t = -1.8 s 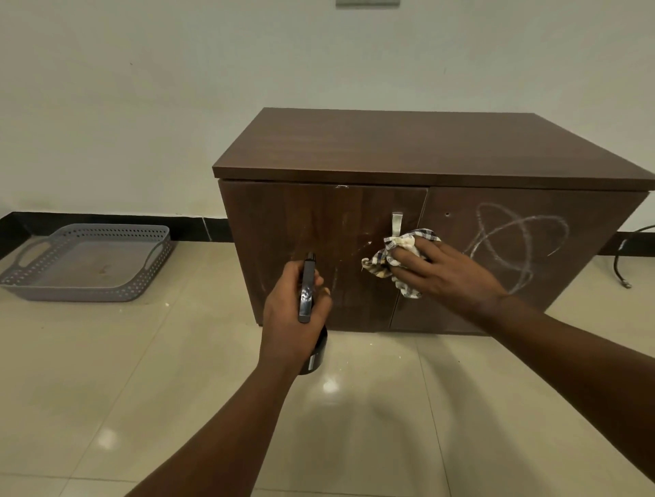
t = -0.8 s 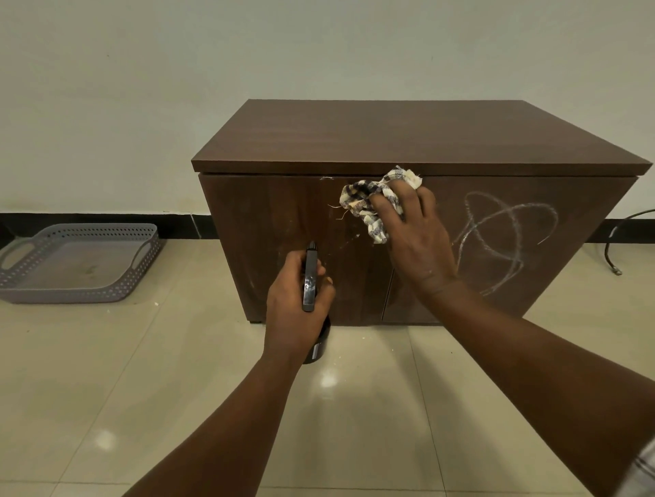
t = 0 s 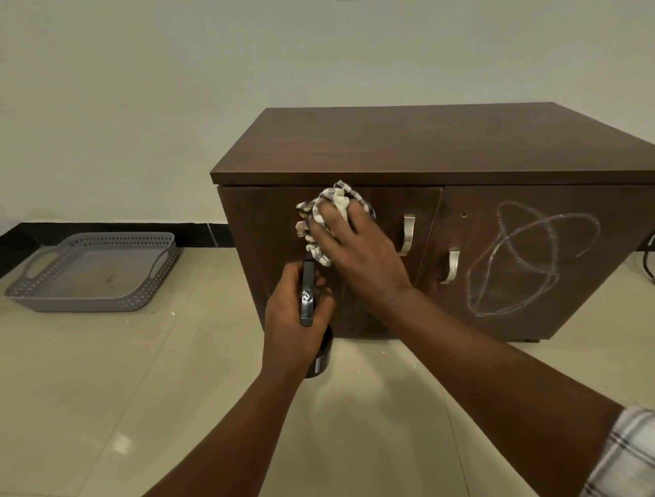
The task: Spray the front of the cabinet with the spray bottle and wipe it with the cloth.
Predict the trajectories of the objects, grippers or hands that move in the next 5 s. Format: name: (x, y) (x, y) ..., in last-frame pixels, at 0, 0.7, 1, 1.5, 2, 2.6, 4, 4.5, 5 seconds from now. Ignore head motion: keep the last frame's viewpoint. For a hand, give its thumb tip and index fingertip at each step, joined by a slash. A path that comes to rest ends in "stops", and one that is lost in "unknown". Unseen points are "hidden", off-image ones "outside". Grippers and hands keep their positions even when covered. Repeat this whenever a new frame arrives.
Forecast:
black spray bottle: (311, 322) (290, 318) (282, 320) (273, 322) (278, 332) (279, 329) (223, 336) (218, 346) (228, 336)
checkered cloth: (330, 220) (386, 265) (371, 285) (359, 273) (370, 333) (320, 212) (272, 296) (283, 325) (295, 237)
left hand: (328, 288)/(321, 269) (308, 287)/(301, 272) (299, 289)/(293, 274) (290, 293)/(283, 278) (295, 305)/(290, 291) (296, 299)/(290, 283) (240, 304)/(231, 290) (234, 314)/(227, 301) (242, 306)/(237, 292)
right hand: (341, 238)/(318, 214) (395, 288)/(383, 263) (396, 316)/(372, 280) (387, 292)/(354, 262) (405, 368)/(372, 338) (353, 237)/(314, 201) (292, 324)/(262, 298) (308, 348)/(283, 328) (328, 252)/(286, 226)

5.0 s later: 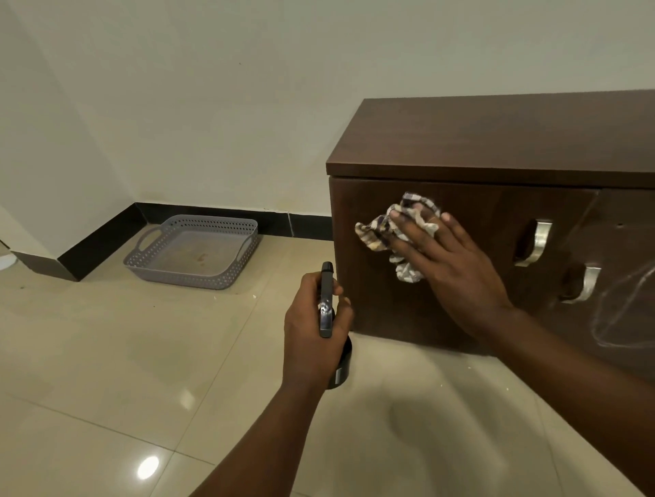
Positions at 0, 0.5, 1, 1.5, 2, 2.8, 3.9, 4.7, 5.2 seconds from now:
black spray bottle: (331, 330) (332, 330) (380, 326) (446, 323) (424, 328) (594, 332) (564, 339) (565, 344) (536, 343)
checkered cloth: (402, 235) (371, 311) (514, 327) (645, 180) (560, 227) outside outside (632, 254) outside
left hand: (345, 301)/(342, 286) (349, 299)/(341, 284) (398, 297)/(393, 280) (469, 291)/(463, 273) (446, 298)/(441, 280) (625, 302)/(627, 282) (590, 308)/(589, 291) (592, 316)/(594, 298) (563, 317)/(562, 300)
right hand: (437, 254)/(395, 222) (399, 344)/(373, 320) (538, 366)/(512, 335) (647, 233)/outside (574, 278)/(567, 227) outside outside (628, 295)/(636, 245) outside

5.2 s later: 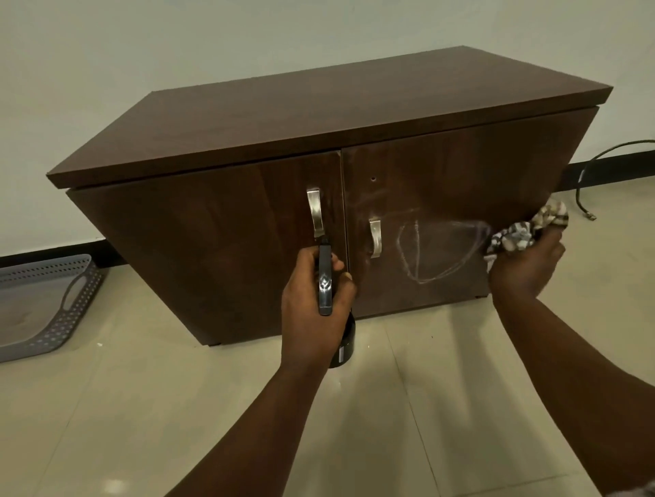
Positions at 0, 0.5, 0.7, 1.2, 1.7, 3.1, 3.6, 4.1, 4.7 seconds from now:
black spray bottle: (331, 308) (314, 317) (309, 314) (309, 312) (318, 303) (326, 297) (347, 290) (378, 296) (358, 311)
checkered cloth: (524, 234) (401, 307) (373, 306) (378, 277) (426, 244) (402, 271) (425, 262) (484, 190) (461, 277)
left hand: (348, 276)/(342, 260) (331, 284)/(325, 268) (325, 280)/(316, 264) (326, 277)/(317, 260) (335, 265)/(327, 248) (341, 263)/(332, 247) (365, 257)/(356, 241) (395, 263)/(388, 250) (374, 281)/(367, 266)
right hand: (519, 239)/(551, 219) (391, 309)/(405, 298) (361, 308)/(370, 301) (372, 266)/(371, 262) (418, 239)/(417, 228) (411, 303)/(399, 272) (438, 285)/(429, 256) (496, 216)/(501, 190) (448, 281)/(477, 265)

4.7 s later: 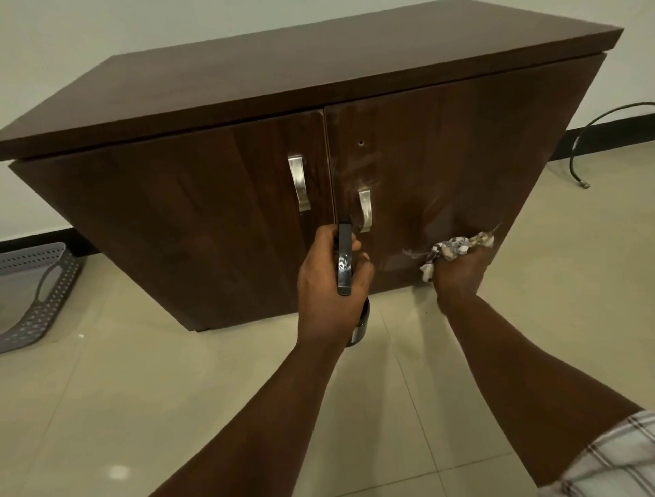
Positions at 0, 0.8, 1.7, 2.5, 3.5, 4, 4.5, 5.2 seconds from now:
black spray bottle: (349, 288) (333, 280) (317, 283) (301, 286) (281, 292) (237, 296) (201, 314) (199, 275)
checkered cloth: (455, 250) (460, 208) (351, 178) (491, 215) hidden hidden (316, 291) (324, 231)
left hand: (365, 255)/(357, 239) (349, 241)/(341, 225) (336, 240)/(325, 220) (318, 246)/(309, 228) (304, 257)/(297, 239) (256, 256)/(244, 236) (221, 269)/(206, 248) (211, 228)/(194, 208)
right hand: (442, 254)/(471, 237) (449, 207)/(461, 197) (365, 205)/(349, 170) (479, 239)/(501, 213) unknown

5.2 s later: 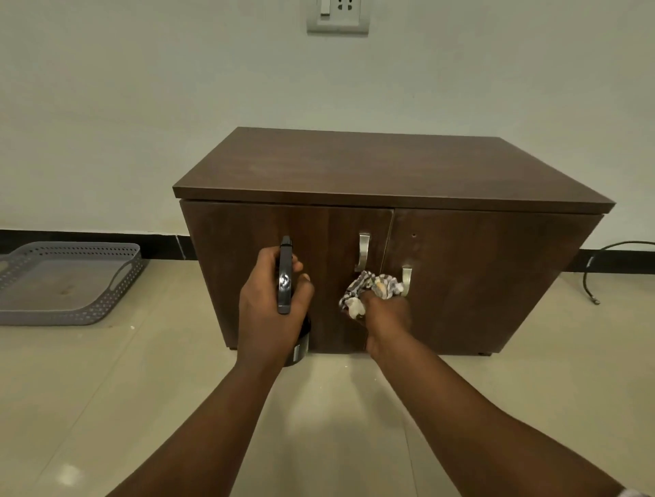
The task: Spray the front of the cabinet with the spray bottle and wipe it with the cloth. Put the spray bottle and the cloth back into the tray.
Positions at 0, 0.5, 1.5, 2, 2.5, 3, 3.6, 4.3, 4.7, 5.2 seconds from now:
black spray bottle: (290, 306) (309, 302) (335, 227) outside hidden hidden hidden hidden hidden hidden
checkered cloth: (368, 291) (419, 227) (472, 152) outside outside hidden hidden hidden hidden hidden
left hand: (306, 275)/(299, 259) (326, 270)/(319, 256) (358, 192)/(352, 175) outside unknown
right hand: (363, 293)/(371, 290) (405, 257)/(415, 221) (473, 198)/(480, 151) (514, 8)/outside outside unknown

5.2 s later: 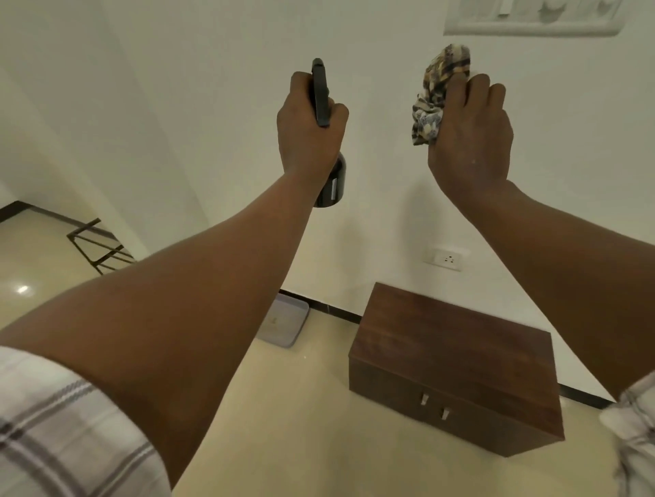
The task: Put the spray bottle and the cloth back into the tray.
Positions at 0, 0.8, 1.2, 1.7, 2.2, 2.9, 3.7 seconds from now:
black spray bottle: (325, 140) (210, 164) (210, 202) (226, 267) (244, 301) (256, 314) (256, 317)
checkered cloth: (438, 94) (293, 144) (270, 190) (272, 270) (275, 307) (279, 319) (278, 320)
left hand: (329, 110)/(322, 101) (212, 144)/(207, 138) (212, 183)/(210, 180) (233, 253)/(229, 252) (252, 292)/(248, 289) (263, 306)/(259, 301) (265, 316)/(257, 305)
right hand: (463, 130)/(468, 85) (311, 168)/(311, 141) (281, 201)/(282, 186) (279, 277)/(280, 264) (279, 316)/(281, 305) (285, 324)/(284, 317) (279, 329)/(281, 315)

